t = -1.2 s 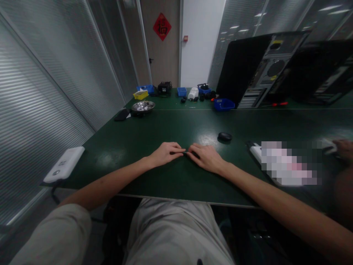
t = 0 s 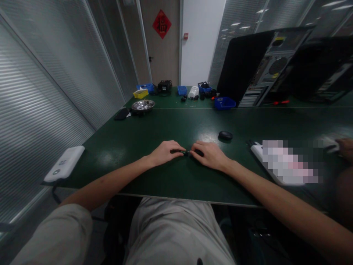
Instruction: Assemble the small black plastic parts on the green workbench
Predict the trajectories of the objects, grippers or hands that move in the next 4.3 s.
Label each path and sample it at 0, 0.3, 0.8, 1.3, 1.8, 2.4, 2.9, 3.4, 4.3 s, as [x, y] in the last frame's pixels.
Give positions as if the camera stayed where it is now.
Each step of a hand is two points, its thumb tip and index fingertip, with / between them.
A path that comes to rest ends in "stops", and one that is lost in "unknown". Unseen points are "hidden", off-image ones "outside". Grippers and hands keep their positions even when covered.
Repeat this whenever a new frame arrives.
small black plastic part: [185, 153] [185, 154] [185, 154] [184, 152] [179, 151] [181, 153] [183, 153] [127, 128] [114, 129]
left hand: [184, 156]/[187, 151] [183, 155]/[187, 152] [183, 156]/[187, 152] [183, 154]/[187, 151] [183, 155]/[189, 150] [180, 156]/[189, 148] [184, 156]/[190, 154] [129, 130]/[131, 127] [114, 128]/[116, 127]

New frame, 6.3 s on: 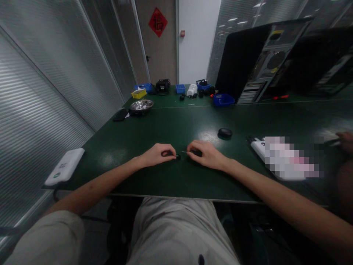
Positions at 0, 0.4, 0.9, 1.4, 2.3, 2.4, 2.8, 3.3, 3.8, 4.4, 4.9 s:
left hand: [175, 159]/[176, 157] [175, 159]/[176, 156] [175, 159]/[178, 155] [175, 159]/[179, 155] [175, 159]/[180, 155] [175, 158]/[181, 154] [173, 158]/[183, 151] [171, 159]/[182, 151] [176, 167]/[179, 160] [176, 158]/[179, 154] [174, 155]/[179, 152]
right hand: [190, 154]/[189, 153] [188, 158]/[187, 157] [187, 158]/[185, 157] [187, 158]/[183, 157] [185, 158]/[182, 157] [185, 157]/[182, 156] [188, 156]/[185, 154] stops

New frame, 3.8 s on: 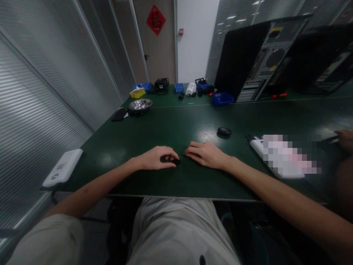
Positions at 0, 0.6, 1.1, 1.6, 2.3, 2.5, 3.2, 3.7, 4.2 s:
small black plastic part: [175, 160] [173, 153] [173, 152] [138, 129] [114, 128] [114, 128] [113, 128] [167, 140] [177, 155]
left hand: [175, 167]/[178, 160] [175, 158]/[178, 154] [173, 155]/[178, 151] [139, 132]/[140, 128] [114, 129]/[115, 127] [114, 129]/[115, 128] [114, 130]/[114, 128] [163, 141]/[164, 140] [175, 158]/[175, 156]

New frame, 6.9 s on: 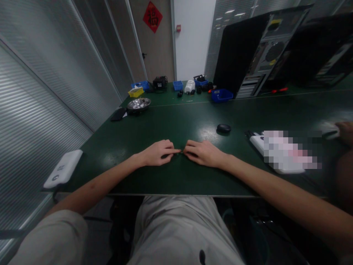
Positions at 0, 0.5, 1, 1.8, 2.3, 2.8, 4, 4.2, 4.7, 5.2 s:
small black plastic part: [172, 154] [175, 154] [130, 127] [112, 127] [111, 128] [111, 129] [178, 153] stops
left hand: [172, 156]/[182, 152] [174, 156]/[181, 156] [131, 129]/[132, 126] [111, 128]/[112, 127] [111, 130]/[111, 128] [112, 130]/[110, 129] [177, 155]/[175, 151] [177, 154]/[177, 150] stops

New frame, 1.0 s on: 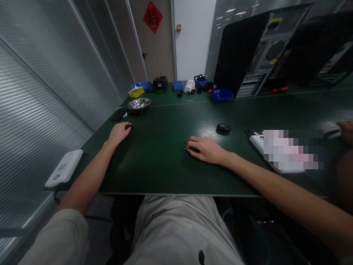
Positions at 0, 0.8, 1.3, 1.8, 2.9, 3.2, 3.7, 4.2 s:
small black plastic part: [130, 127] [112, 127] [112, 128] [111, 128] [177, 152] stops
left hand: [131, 129]/[132, 125] [111, 128]/[112, 127] [111, 130]/[111, 128] [112, 130]/[110, 129] [176, 154]/[174, 150] [176, 154]/[176, 150] stops

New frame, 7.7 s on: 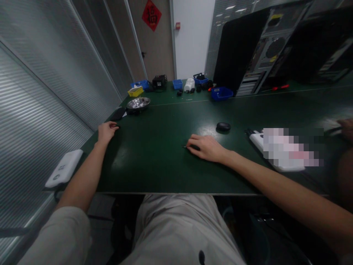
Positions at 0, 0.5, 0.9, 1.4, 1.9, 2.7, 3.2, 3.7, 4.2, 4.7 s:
small black plastic part: [116, 127] [110, 128] [109, 128] [110, 127] [153, 127] [178, 151] [178, 151] [179, 150] [178, 151] [174, 150]
left hand: [119, 128]/[118, 126] [110, 128]/[110, 127] [110, 129]/[109, 126] [110, 129]/[109, 128] [152, 129]/[152, 128] [177, 152]/[178, 149] [176, 152]/[179, 150] [176, 153]/[178, 151] [176, 153]/[179, 150] [175, 153]/[182, 148]
right hand: [190, 149]/[188, 148] [189, 149]/[188, 148] [190, 149]/[188, 148] [190, 149]/[188, 148] [190, 149]/[188, 148] [187, 152]/[185, 151] [186, 152]/[183, 151] [186, 152]/[183, 151] [183, 152]/[180, 151] [186, 151]/[183, 149]

